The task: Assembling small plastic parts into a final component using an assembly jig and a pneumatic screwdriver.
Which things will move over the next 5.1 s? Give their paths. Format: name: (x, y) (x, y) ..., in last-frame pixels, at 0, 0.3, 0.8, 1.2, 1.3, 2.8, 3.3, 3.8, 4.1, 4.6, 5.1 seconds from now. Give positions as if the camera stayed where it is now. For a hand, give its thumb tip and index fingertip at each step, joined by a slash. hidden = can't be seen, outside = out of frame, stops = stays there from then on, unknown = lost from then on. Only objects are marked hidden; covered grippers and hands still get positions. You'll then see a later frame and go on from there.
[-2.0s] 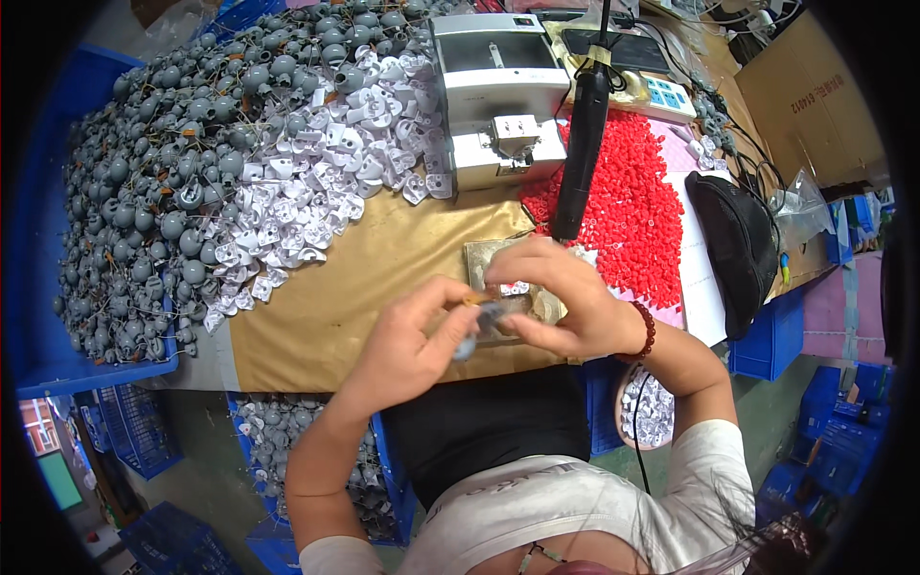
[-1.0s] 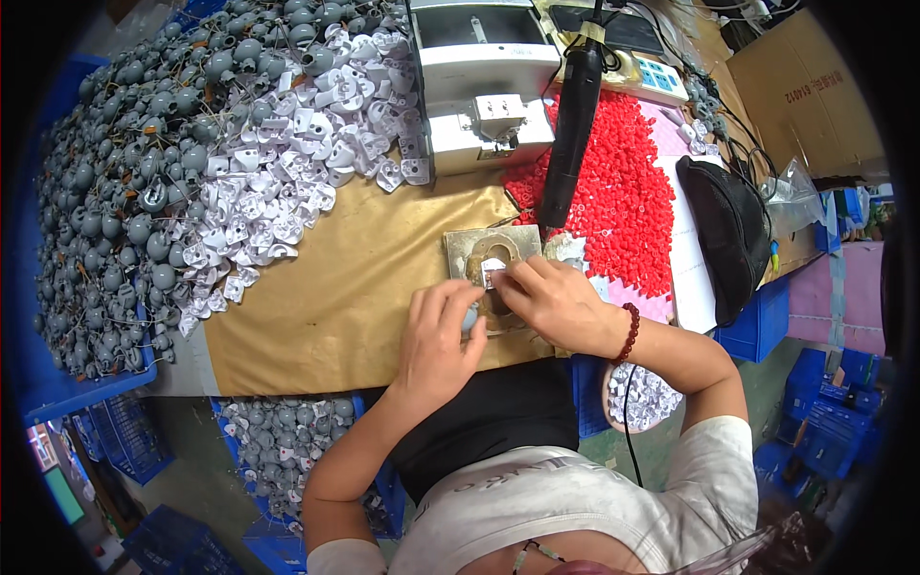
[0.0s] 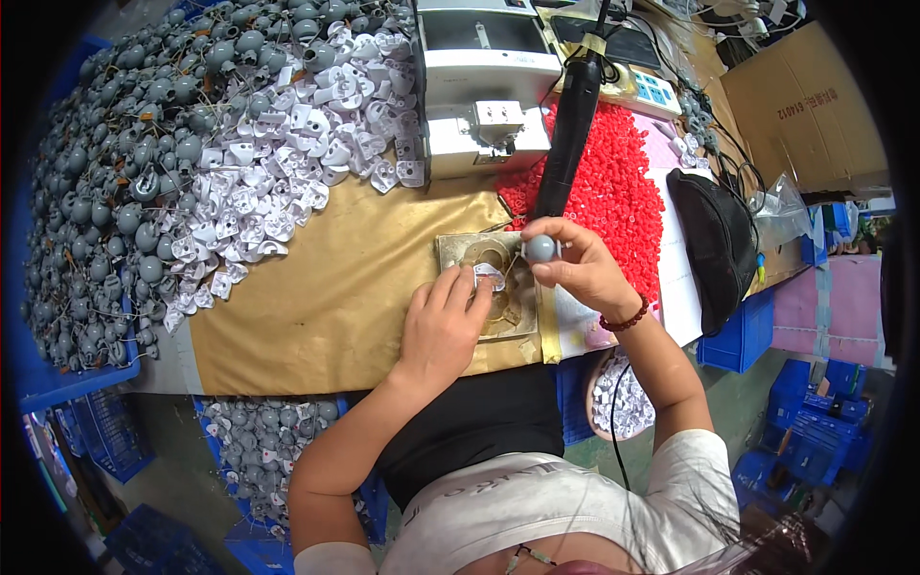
black powered screwdriver: (571, 137) (571, 137) (571, 137) (579, 139) (631, 125) (623, 241) (617, 239) (568, 130) stops
grey ball part with string: (540, 250) (499, 263) (493, 260) hidden hidden hidden hidden (499, 269) (497, 268) (277, 408) hidden
white plastic housing: (489, 275) (489, 275) (495, 278) (499, 280) (496, 281) hidden hidden hidden hidden (290, 408) hidden
left hand: (469, 310)/(487, 282) (470, 310)/(483, 286) (486, 295)/(491, 259) (485, 291)/(491, 263) (482, 291)/(488, 262) (486, 289)/(487, 264) (489, 289)/(485, 262) (489, 297)/(489, 267) (491, 295)/(487, 266) (288, 420)/(275, 410) (285, 308)/(271, 283)
right hand: (538, 263)/(524, 237) (497, 278)/(496, 259) (488, 279)/(497, 242) (552, 149)/(570, 127) (585, 137)/(630, 107) (499, 274)/(525, 193) (501, 274)/(529, 196) (548, 228)/(553, 194) (524, 209)/(516, 214) (543, 219)/(529, 217) (611, 204)/(607, 187)

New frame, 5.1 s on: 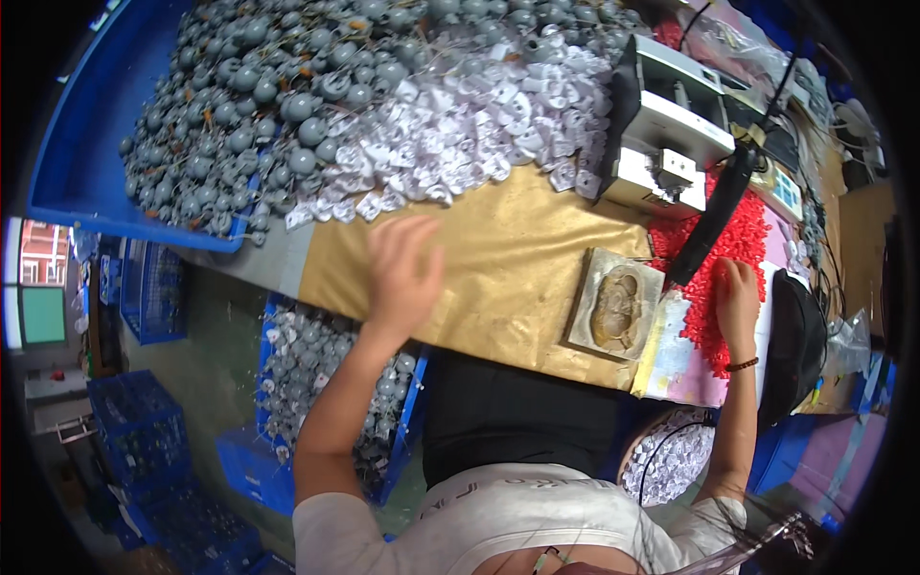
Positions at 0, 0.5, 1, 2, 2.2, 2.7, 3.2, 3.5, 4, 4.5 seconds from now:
grey ball part with string: hidden hidden hidden hidden hidden (546, 31) (577, 322) (575, 352) (586, 350) (563, 290)
white plastic housing: hidden hidden (545, 291) (612, 300) stops
small red plastic insert: hidden hidden (691, 284) hidden hidden (626, 300) (626, 300) (626, 300) hidden hidden
left hand: (434, 250)/(434, 223) (565, 209)/(571, 187) (530, 302)/(548, 289) (597, 260)/(607, 238) (567, 100)/(583, 86) (549, 53)/(556, 16) (580, 354)/(607, 302) (581, 369)/(591, 334) (589, 362)/(603, 335) (585, 333)/(616, 301)
right hand: (725, 280)/(727, 263) (725, 276)/(726, 265) (692, 293)/(693, 280) (611, 316)/(621, 305) (612, 320)/(617, 305) (652, 297)/(661, 270) (654, 317)/(647, 282) (630, 327)/(628, 315) (629, 331)/(622, 305) (649, 344)/(639, 310)

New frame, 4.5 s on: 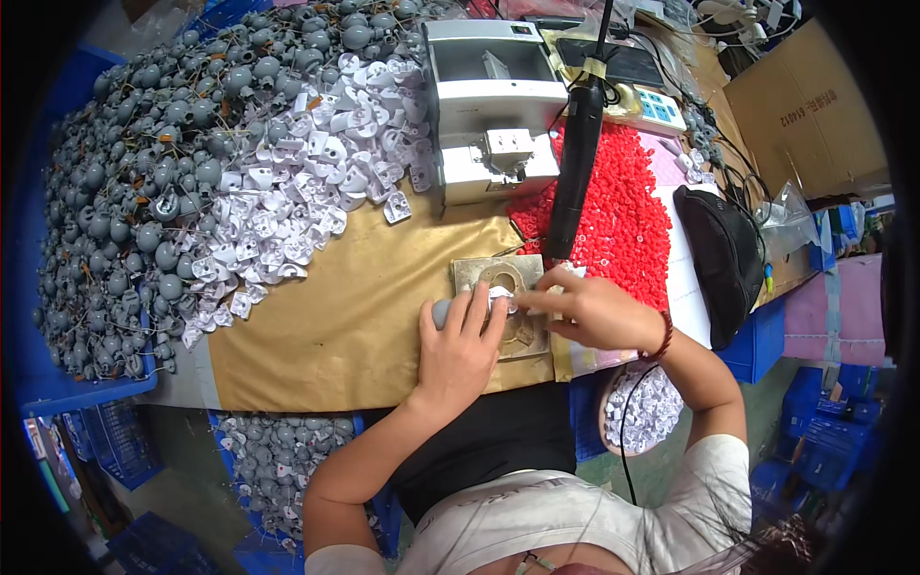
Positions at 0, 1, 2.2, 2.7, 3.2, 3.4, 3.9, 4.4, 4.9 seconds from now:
black powered screwdriver: (576, 170) (576, 170) (558, 38) (587, 160) (594, 223) (607, 266) (615, 251) (576, 159) (576, 159)
grey ball part with string: (444, 313) (506, 283) hidden hidden hidden hidden hidden (513, 292) (476, 342)
left hand: (485, 344)/(502, 302) (489, 330)/(497, 307) (500, 313)/(501, 289) (499, 313)/(498, 292) (500, 313)/(496, 294) (501, 314)/(497, 295) (501, 309)/(496, 286) (504, 317)/(503, 292) (464, 368)/(452, 336)
right hand: (556, 329)/(530, 301) (505, 300)/(518, 272) (497, 62)/(518, 44) (492, 251)/(515, 168) (500, 280)/(526, 188) (503, 302)/(524, 221) (513, 296)/(533, 213) (558, 248)/(565, 222) (514, 258)/(501, 265)

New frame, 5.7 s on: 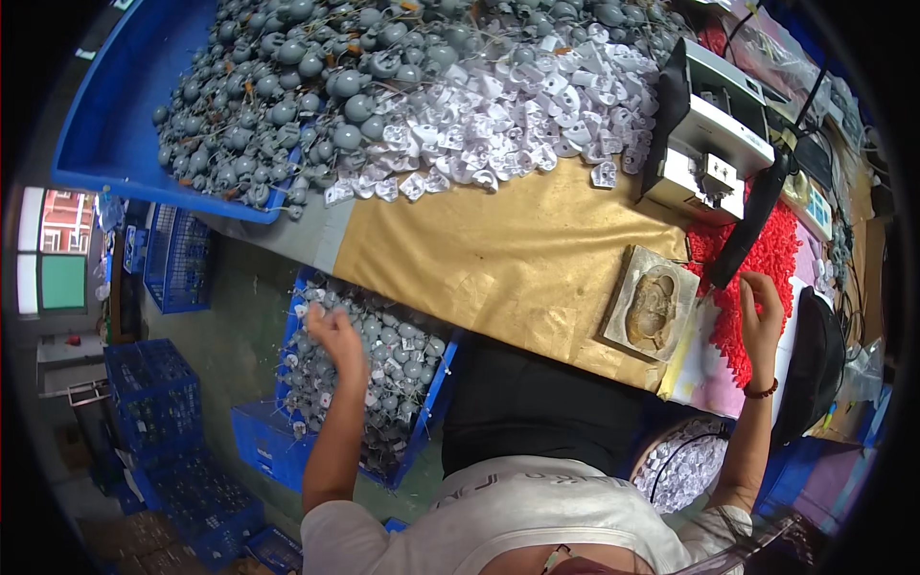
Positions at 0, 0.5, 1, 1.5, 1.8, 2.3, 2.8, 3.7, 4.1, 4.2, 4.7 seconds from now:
grey ball part with string: hidden hidden hidden hidden hidden outside (678, 262) (613, 346) (648, 325) (656, 319) (694, 293)
small red plastic insert: hidden hidden hidden hidden (769, 263) (761, 279) (746, 307) hidden hidden hidden hidden
left hand: (344, 308)/(319, 301) (606, 195)/(597, 176) (643, 320)/(653, 306) (571, 69)/(576, 60) (555, 15)/(563, 8) (553, 2)/outside (702, 278)/(715, 207) (623, 349)/(627, 326) (619, 334)/(633, 301) (625, 334)/(648, 298) (630, 334)/(652, 302)
right hand: (741, 288)/(741, 279) (742, 287)/(744, 280) (740, 287)/(742, 282) (741, 292)/(746, 286) (744, 292)/(751, 288) (651, 323)/(658, 311) (726, 294)/(728, 270) (655, 325)/(651, 300) (664, 338)/(656, 306) (666, 341)/(658, 307) (684, 311)/(695, 277)

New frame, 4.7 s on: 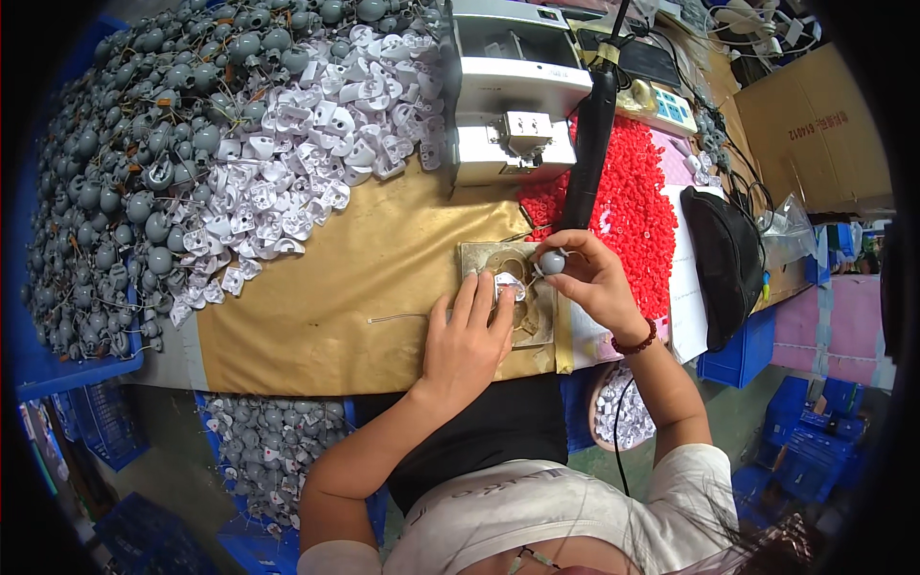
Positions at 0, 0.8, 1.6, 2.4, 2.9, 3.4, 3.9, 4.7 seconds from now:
black powered screwdriver: (591, 154) (591, 154) (606, 140) (604, 88) (637, 201) (644, 261) (636, 254) (591, 153)
grey ball part with string: (551, 262) (514, 275) (513, 270) (515, 283) hidden hidden hidden (522, 279)
left hand: (499, 330)/(507, 291) (493, 318)/(499, 298) (500, 296)/(506, 273) (503, 303)/(503, 275) (501, 296)/(506, 274) (502, 301)/(503, 281) (500, 298)/(502, 271) (509, 302)/(510, 273)
right hand: (547, 284)/(544, 245) (522, 295)/(506, 261) (581, 150)/(605, 128) (526, 136)/(545, 100) (526, 253)/(560, 152) (518, 293)/(536, 232) (524, 286)/(542, 237) (553, 227)/(542, 222)

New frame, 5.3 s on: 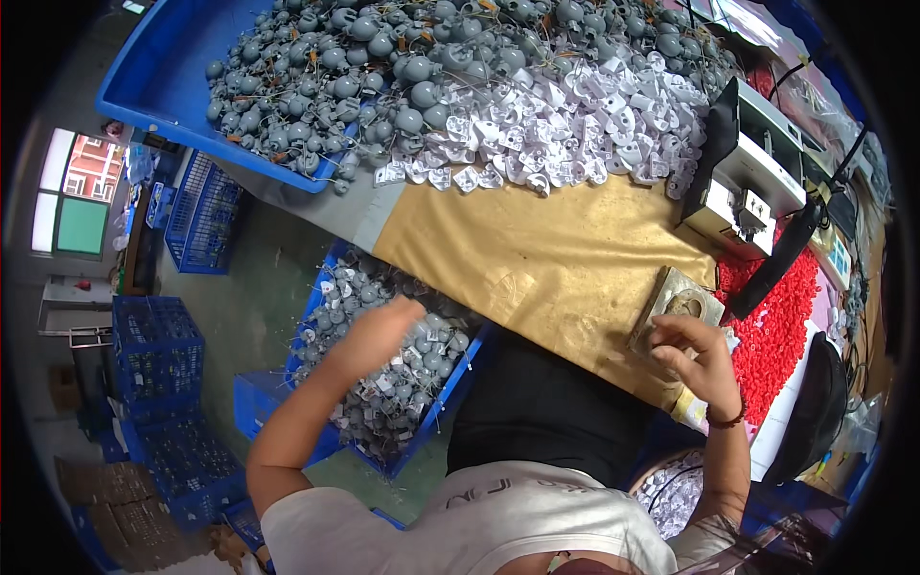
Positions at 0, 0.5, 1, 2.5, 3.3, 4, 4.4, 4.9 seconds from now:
left hand: (404, 332)/(419, 318) (394, 202)/(398, 191) (596, 194)/(598, 185) (630, 38)/(626, 37) (604, 189)/(610, 189) (649, 366)/(657, 345) (642, 368)/(659, 351) (663, 335)/(681, 318)
right hand: (655, 356)/(656, 325) (769, 325)/(773, 304) (764, 321)/(766, 312) (676, 341)/(687, 323) (702, 312)/(709, 294) (685, 352)/(689, 329) (675, 353)/(677, 330) (681, 365)/(685, 333)

